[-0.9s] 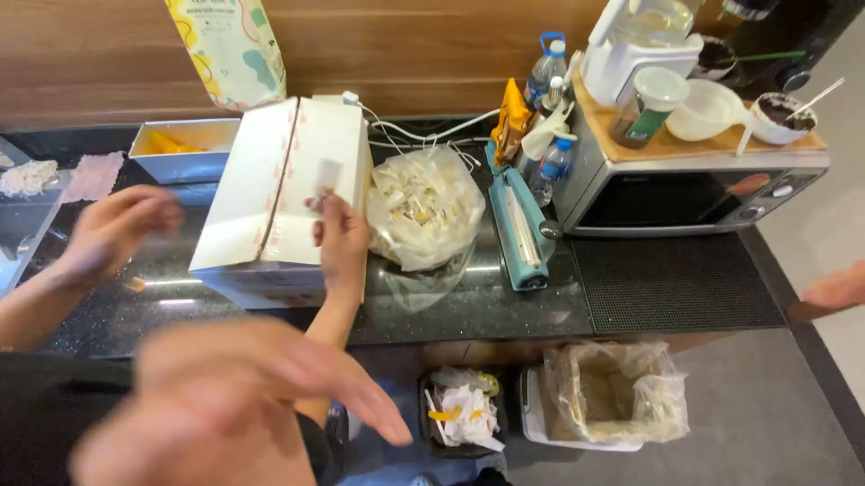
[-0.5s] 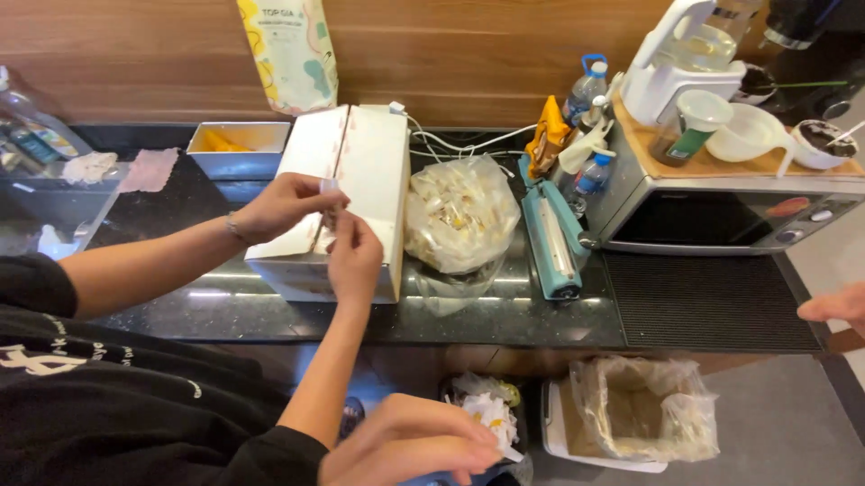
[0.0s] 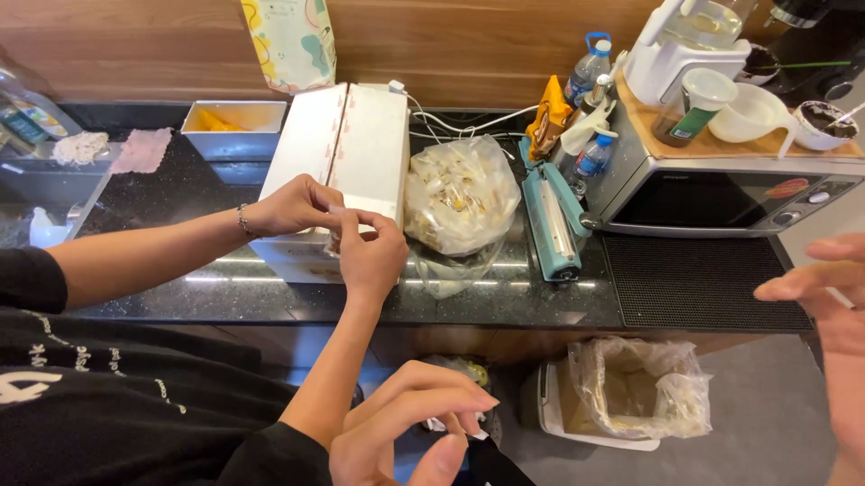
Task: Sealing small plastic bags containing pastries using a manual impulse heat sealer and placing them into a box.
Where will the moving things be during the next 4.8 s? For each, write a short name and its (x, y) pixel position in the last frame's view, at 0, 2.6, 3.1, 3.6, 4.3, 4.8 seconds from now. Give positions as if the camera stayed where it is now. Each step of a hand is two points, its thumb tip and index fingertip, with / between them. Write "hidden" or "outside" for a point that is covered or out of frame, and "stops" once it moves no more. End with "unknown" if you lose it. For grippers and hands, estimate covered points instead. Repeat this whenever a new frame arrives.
small clear pastry packet: hidden hidden hidden hidden (482, 150) (617, 143)

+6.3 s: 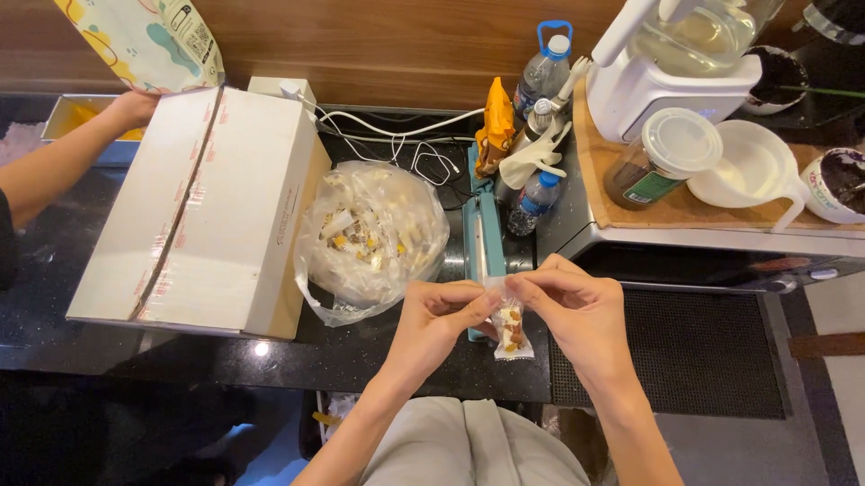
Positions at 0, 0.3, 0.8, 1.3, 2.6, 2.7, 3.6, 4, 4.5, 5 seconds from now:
small clear pastry packet: (510, 321) (509, 308) (492, 312) (485, 286) (459, 266) (460, 268) stops
left hand: (511, 298)/(516, 314) (508, 289)/(512, 284) (506, 282)/(512, 290) (506, 282)/(504, 265) (465, 262)/(457, 257) (465, 263)/(457, 258) (474, 269)/(468, 263) stops
right hand: (508, 283)/(504, 282) (516, 272)/(513, 268) (503, 268)/(478, 274) (522, 253)/(478, 257) (489, 298)/(506, 295) (489, 299)/(504, 297) (490, 310)/(499, 305) stops

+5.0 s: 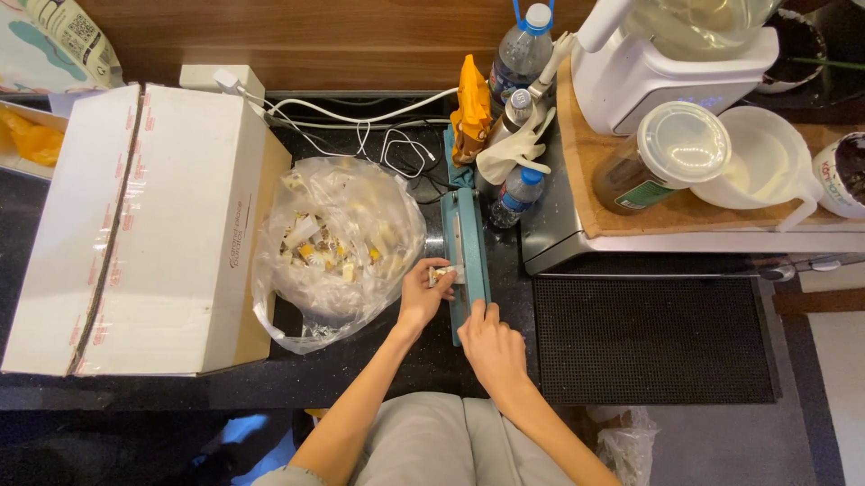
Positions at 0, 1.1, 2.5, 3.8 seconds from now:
small clear pastry packet: (443, 275) (447, 276) (419, 257) (510, 334)
left hand: (453, 273)/(447, 263) (435, 263)/(436, 262) (420, 259)/(413, 248) (498, 301)/(511, 282)
right hand: (471, 318)/(479, 319) (470, 322)/(478, 321) (462, 319)/(490, 286) (526, 289)/(518, 271)

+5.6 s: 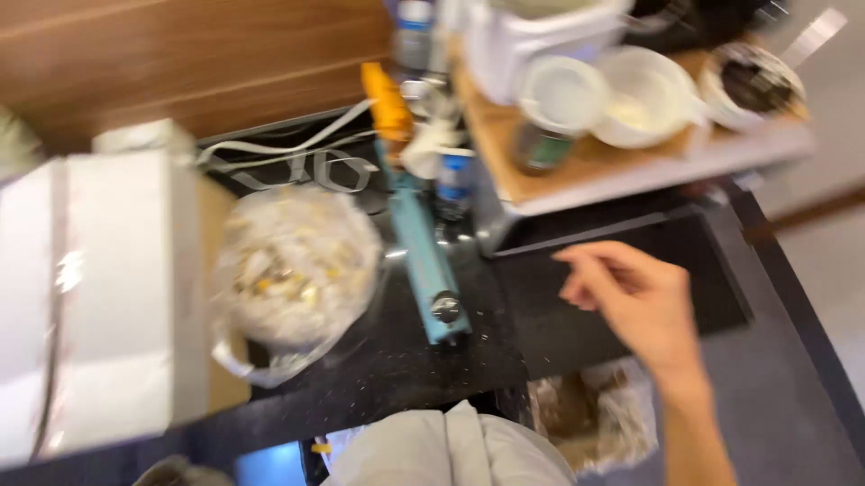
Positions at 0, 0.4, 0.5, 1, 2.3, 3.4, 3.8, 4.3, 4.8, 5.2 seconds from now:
small clear pastry packet: hidden hidden hidden hidden (414, 289) (406, 306) (388, 282) (377, 273) stops
right hand: (573, 262)/(557, 260) (326, 315)/(325, 309) (348, 300)/(347, 294) (442, 268)/(435, 274) (424, 270)/(422, 262) (415, 275)/(409, 272) (392, 314)/(386, 289) (383, 307)/(383, 281) (396, 288)/(387, 279) (385, 292)/(391, 296)

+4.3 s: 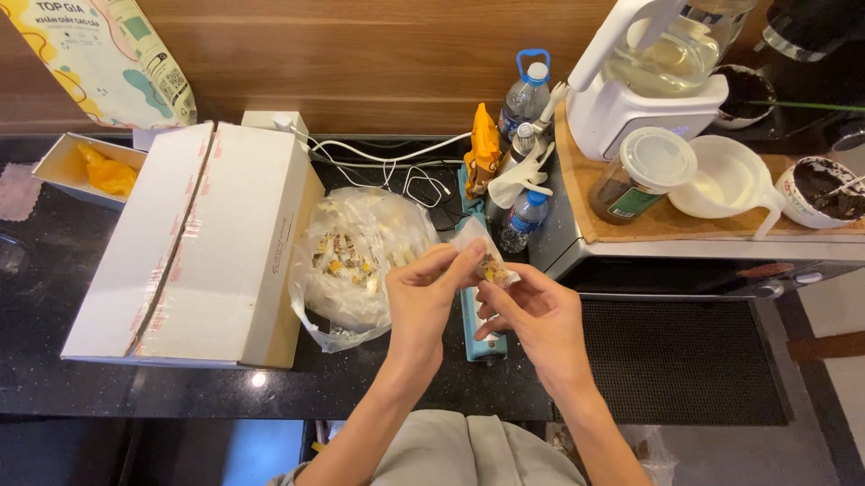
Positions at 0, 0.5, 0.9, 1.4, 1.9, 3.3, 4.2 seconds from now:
small clear pastry packet: (487, 259) (486, 261) (483, 260) (487, 259) (503, 291) (496, 302) (516, 266)
left hand: (485, 247)/(484, 255) (480, 257)/(487, 268) (475, 254)/(482, 268) (475, 254)/(482, 266) (504, 283)/(500, 276) (521, 302)/(517, 287) (486, 267)/(502, 281)
right hand: (482, 290)/(483, 270) (494, 278)/(486, 270) (489, 277)/(489, 283) (496, 282)/(499, 298) (502, 281)/(503, 261) (511, 277)/(511, 276) (553, 260)/(546, 264)

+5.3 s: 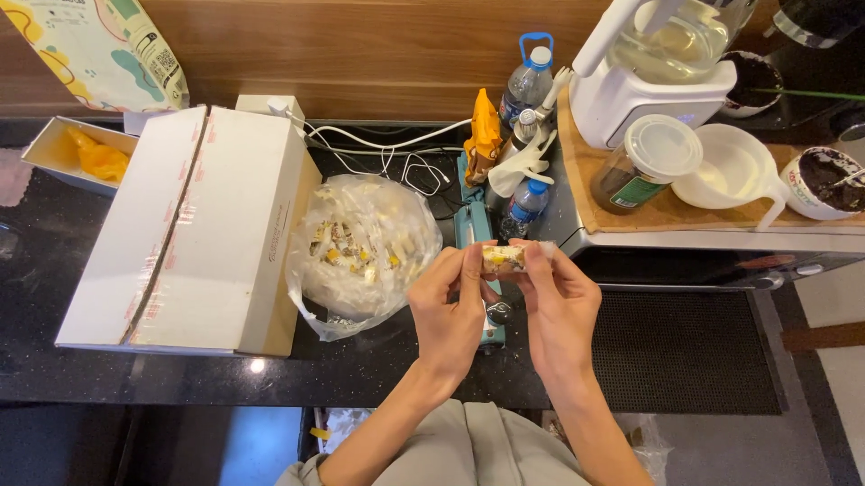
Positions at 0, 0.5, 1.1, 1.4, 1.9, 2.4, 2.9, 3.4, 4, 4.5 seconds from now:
small clear pastry packet: (508, 258) (509, 255) (511, 249) (514, 253) (515, 257) (500, 254) (502, 255) (484, 254) (446, 267) (457, 281)
left hand: (475, 248)/(498, 247) (480, 246)/(489, 235) (511, 255)/(503, 235) (520, 264)/(510, 239) (512, 261)/(514, 245) (506, 262)/(499, 241) (501, 263)/(499, 245) (473, 258)/(471, 245) (447, 266)/(436, 259) (461, 279)/(454, 271)
right hand: (529, 247)/(517, 240) (531, 244)/(526, 240) (531, 238)/(522, 236) (535, 236)/(527, 240) (534, 234)/(489, 225) (534, 231)/(512, 208) (541, 234)/(548, 196) (540, 252)/(524, 228) (480, 314)/(499, 302) (486, 320)/(494, 313)

